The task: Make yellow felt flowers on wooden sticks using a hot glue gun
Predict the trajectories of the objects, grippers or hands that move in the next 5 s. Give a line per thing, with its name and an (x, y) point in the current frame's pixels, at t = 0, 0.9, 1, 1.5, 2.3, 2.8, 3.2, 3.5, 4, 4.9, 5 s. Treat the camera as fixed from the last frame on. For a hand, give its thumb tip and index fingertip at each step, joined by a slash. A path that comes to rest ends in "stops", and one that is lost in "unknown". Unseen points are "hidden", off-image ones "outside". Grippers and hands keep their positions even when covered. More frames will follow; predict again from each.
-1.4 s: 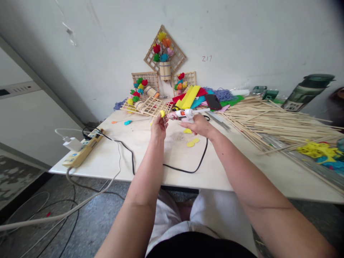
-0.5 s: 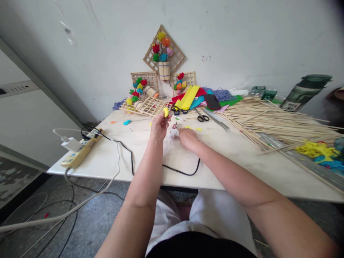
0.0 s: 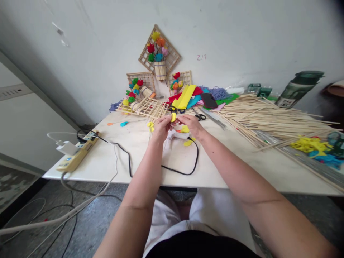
yellow felt flower on a stick: (174, 118) (177, 119) (176, 118) (170, 115) (169, 115) (168, 115) (169, 116) (168, 116) (168, 117) (165, 116) (165, 116)
left hand: (172, 115)/(173, 120) (178, 120)/(176, 124) (177, 119)/(175, 123) (171, 116)/(170, 118) (171, 116)/(169, 119) (170, 116)/(168, 119) (165, 115)/(164, 116) (169, 116)/(169, 117) (167, 116)/(165, 118) (163, 115)/(162, 116) (163, 115)/(162, 116)
right hand: (177, 116)/(176, 122) (180, 116)/(181, 119) (180, 111)/(182, 118) (168, 126)/(173, 131) (176, 121)/(182, 128) (177, 122)/(182, 125) (178, 121)/(183, 124) (178, 121)/(183, 124) (177, 122)/(182, 124) (179, 120)/(184, 125) (180, 119)/(184, 126)

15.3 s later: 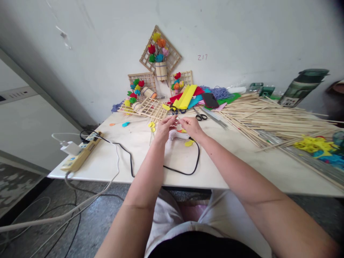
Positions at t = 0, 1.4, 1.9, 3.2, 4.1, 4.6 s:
yellow felt flower on a stick: (167, 108) (183, 110) (190, 114) (186, 112) (190, 113) (190, 113)
left hand: (176, 117)/(177, 118) (185, 124)/(187, 129) (190, 129)/(190, 134) (187, 124)/(186, 130) (188, 125)/(188, 130) (186, 125)/(184, 130)
right hand: (179, 119)/(183, 127) (195, 103)/(190, 112) (186, 113)/(188, 116) (189, 107)/(187, 114) (191, 108)/(187, 114) (199, 102)/(197, 111)

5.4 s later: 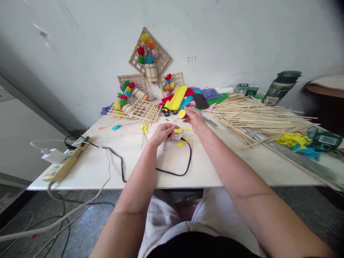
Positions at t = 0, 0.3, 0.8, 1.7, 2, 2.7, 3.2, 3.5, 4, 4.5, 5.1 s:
yellow felt flower on a stick: (182, 115) (182, 116) (181, 115) (160, 107) (143, 116) (145, 128) (150, 126) stops
left hand: (177, 127)/(179, 130) (178, 127)/(179, 131) (177, 126)/(178, 130) (160, 117)/(161, 120) (142, 123)/(144, 125) (142, 134)/(139, 133) (141, 131)/(141, 131) (140, 118)/(141, 122) (168, 118)/(171, 121) (170, 119)/(169, 122) (173, 120)/(172, 124)
right hand: (184, 106)/(184, 113) (182, 107)/(184, 114) (183, 103)/(182, 114) (188, 102)/(189, 111) (187, 108)/(190, 112) (185, 111)/(185, 114) (181, 111)/(184, 118) (179, 111)/(183, 120) (169, 117)/(173, 129) (168, 118)/(174, 127) (172, 121)/(177, 123)

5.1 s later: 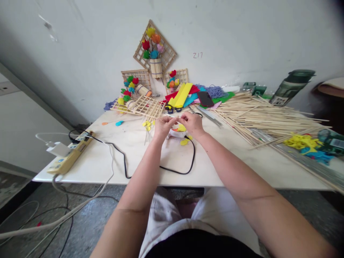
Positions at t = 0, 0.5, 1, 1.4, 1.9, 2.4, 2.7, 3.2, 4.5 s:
left hand: (178, 117)/(177, 122) (178, 119)/(177, 124) (176, 122)/(177, 123) (177, 123)/(179, 126) (178, 124)/(176, 127) (177, 117)/(177, 120) (175, 115)/(174, 118) stops
right hand: (176, 118)/(181, 121) (175, 121)/(181, 120) (173, 122)/(178, 117) (174, 123)/(179, 119) (173, 125)/(176, 121) (175, 116)/(175, 115) (173, 115)/(171, 117) (170, 119)/(170, 115) (177, 114)/(178, 118)

